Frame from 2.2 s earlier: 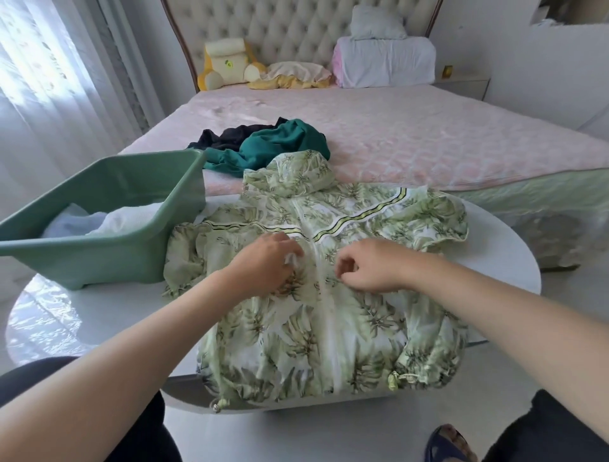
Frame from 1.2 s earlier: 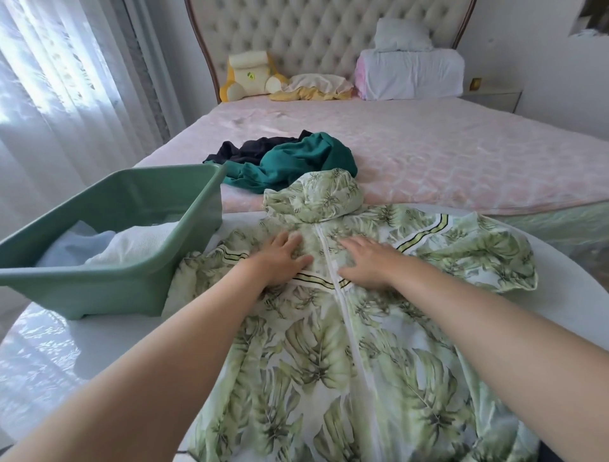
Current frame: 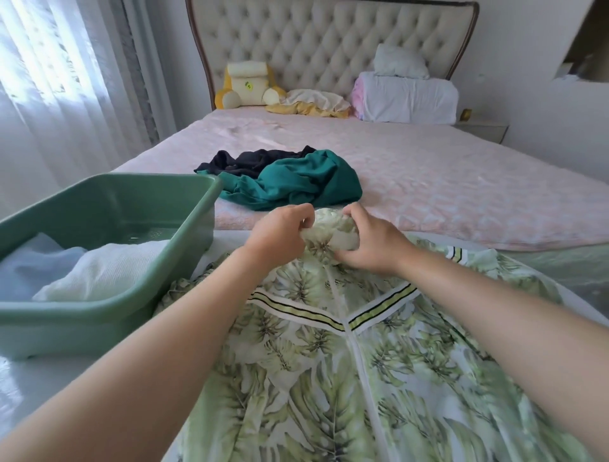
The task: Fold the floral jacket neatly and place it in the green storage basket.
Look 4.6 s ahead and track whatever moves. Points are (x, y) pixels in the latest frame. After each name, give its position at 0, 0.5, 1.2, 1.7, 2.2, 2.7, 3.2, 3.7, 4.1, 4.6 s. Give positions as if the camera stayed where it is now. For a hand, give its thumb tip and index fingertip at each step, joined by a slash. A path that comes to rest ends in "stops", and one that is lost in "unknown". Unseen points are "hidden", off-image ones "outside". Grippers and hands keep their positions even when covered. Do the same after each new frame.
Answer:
green leaf-print floral jacket: (354, 348) (356, 363) (352, 357) (355, 358) (366, 377) (357, 369) (351, 359) (354, 353) (352, 355) (352, 365)
left hand: (289, 235)/(303, 229) (294, 274)/(311, 282) (288, 219)/(295, 211) (273, 238)/(289, 243) (317, 370)/(291, 361) (330, 335)/(325, 284) (305, 258)/(302, 237) (322, 257)/(325, 235) (346, 290)/(322, 251) (350, 322)/(327, 288)
right hand: (332, 248)/(340, 220) (369, 291)/(324, 278) (349, 247)/(356, 246) (390, 246)/(381, 252) (382, 354)/(395, 358) (334, 292)/(345, 255) (374, 244)/(388, 258) (358, 244)/(342, 234) (334, 275)/(339, 248) (334, 284)/(331, 268)

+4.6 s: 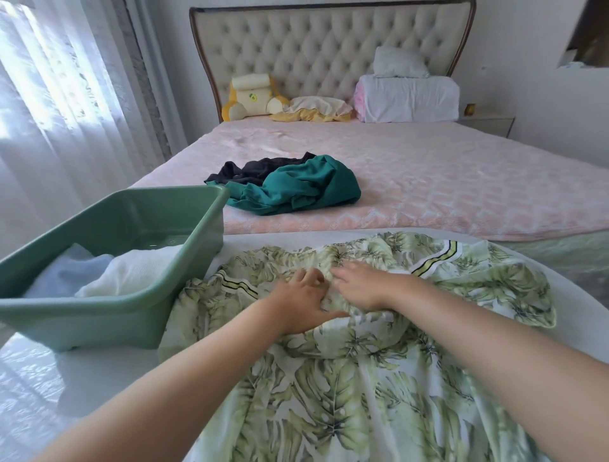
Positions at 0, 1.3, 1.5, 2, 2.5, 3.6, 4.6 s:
green leaf-print floral jacket: (352, 351) (369, 387) (360, 382) (345, 386) (359, 367) (382, 380) (366, 369)
left hand: (346, 311)/(327, 282) (277, 278)/(277, 279) (201, 252)/(214, 239) (183, 269)/(199, 254) (219, 255)/(224, 242) (283, 318)/(309, 310) (235, 248)/(242, 237)
right hand: (333, 278)/(331, 264) (309, 315)/(313, 286) (249, 301)/(242, 285) (211, 266)/(209, 281) (291, 210)/(297, 237) (394, 258)/(391, 238) (367, 268)/(374, 282)

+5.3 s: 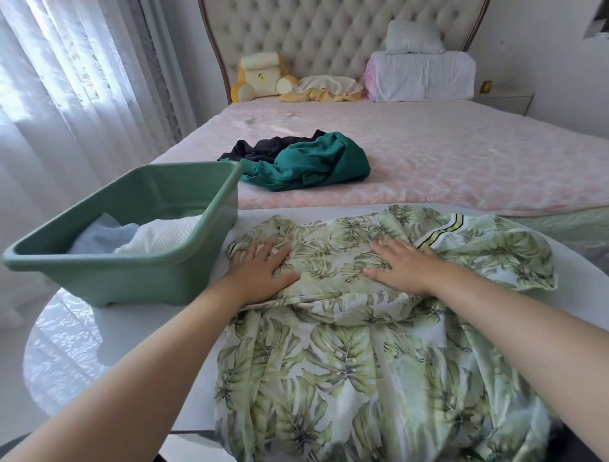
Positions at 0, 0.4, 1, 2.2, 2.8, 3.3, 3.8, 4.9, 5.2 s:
green leaf-print floral jacket: (366, 326) (373, 326) (383, 330) (363, 328) (361, 329) (358, 323) (357, 314) (362, 286) (364, 287)
left hand: (298, 274)/(291, 244) (344, 273)/(339, 246) (405, 255)/(410, 228) (259, 248)/(256, 243) (291, 243)/(298, 225) (310, 244)/(302, 224) (287, 233)/(288, 213) (327, 224)/(313, 208) (324, 237)/(303, 217)
right hand: (364, 270)/(371, 239) (359, 272)/(358, 243) (485, 256)/(461, 243) (369, 284)/(362, 248) (369, 264)/(344, 255) (367, 254)/(382, 242) (389, 237)/(366, 207) (353, 227)/(353, 205) (353, 227)/(364, 209)

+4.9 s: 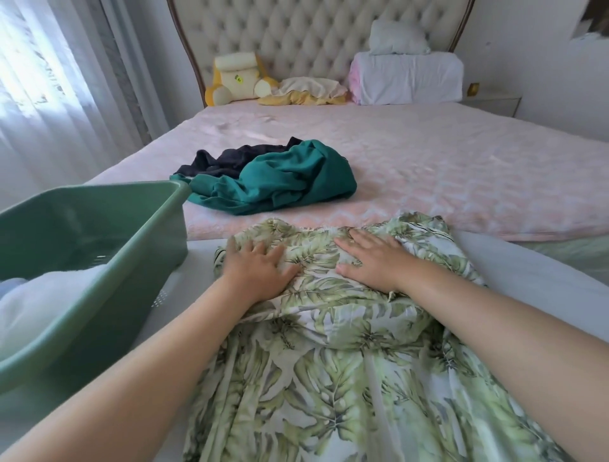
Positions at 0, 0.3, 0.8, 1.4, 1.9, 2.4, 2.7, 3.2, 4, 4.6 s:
green leaf-print floral jacket: (350, 348) (351, 354) (363, 369) (366, 388) (361, 371) (376, 377) (403, 373) (404, 365) (402, 355) (353, 342)
left hand: (302, 264)/(284, 239) (295, 287)/(271, 254) (333, 299)/(318, 267) (239, 288)/(250, 267) (234, 283)/(213, 276) (283, 241)/(297, 223) (351, 260)/(343, 221) (344, 285)/(345, 246) (327, 246)/(315, 238) (261, 236)/(264, 233)
right hand: (335, 266)/(336, 235) (335, 270)/(349, 241) (335, 290)/(337, 262) (329, 319)/(327, 275) (273, 310)/(279, 276) (301, 281)/(310, 254) (361, 240)/(374, 231) (399, 270)/(396, 220) (358, 281)/(366, 241) (325, 280)/(322, 253)

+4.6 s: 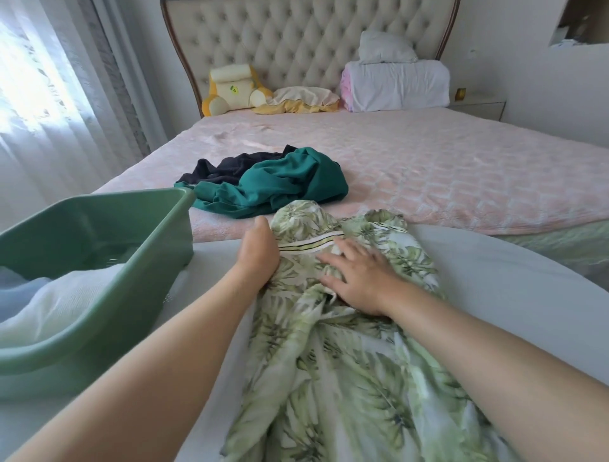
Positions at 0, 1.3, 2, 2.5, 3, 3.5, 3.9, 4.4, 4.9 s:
green leaf-print floral jacket: (347, 329) (332, 384) (342, 410) (346, 388) (349, 377) (345, 354) (347, 340) stops
left hand: (261, 236)/(264, 234) (252, 393)/(219, 410) outside outside/(304, 368) (279, 317)/(293, 309) (321, 299)/(320, 269) (332, 252)/(329, 235) (352, 249)/(344, 235) (349, 242)/(340, 224)
right hand: (320, 273)/(318, 250) (262, 434)/(272, 387) (327, 344)/(333, 333) (369, 400)/(327, 321) (304, 353)/(322, 314) (323, 294)/(324, 261) (360, 240)/(349, 231) (383, 241)/(377, 226) (383, 233)/(387, 233)

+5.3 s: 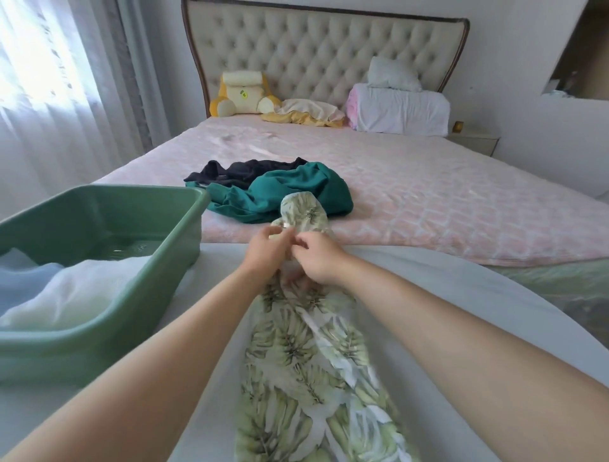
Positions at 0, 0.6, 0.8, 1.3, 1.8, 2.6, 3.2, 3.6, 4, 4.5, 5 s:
green leaf-print floral jacket: (309, 343) (298, 331) (298, 331) (292, 327) (295, 330) (305, 388) (276, 413) (267, 416) (261, 419) (262, 430) (260, 430)
left hand: (292, 226)/(289, 235) (269, 235)/(280, 213) (295, 242)/(297, 227) (291, 246)/(284, 226) (284, 248)/(263, 231) (274, 400)/(318, 380) outside outside (245, 392)/(266, 362) outside outside
right hand: (294, 244)/(286, 251) (287, 265)/(294, 236) (289, 267)/(300, 240) (300, 247)/(300, 247) (292, 252)/(302, 233) (325, 348)/(308, 310) (297, 429)/(271, 365) (272, 413)/(270, 352) outside/(242, 386) outside outside

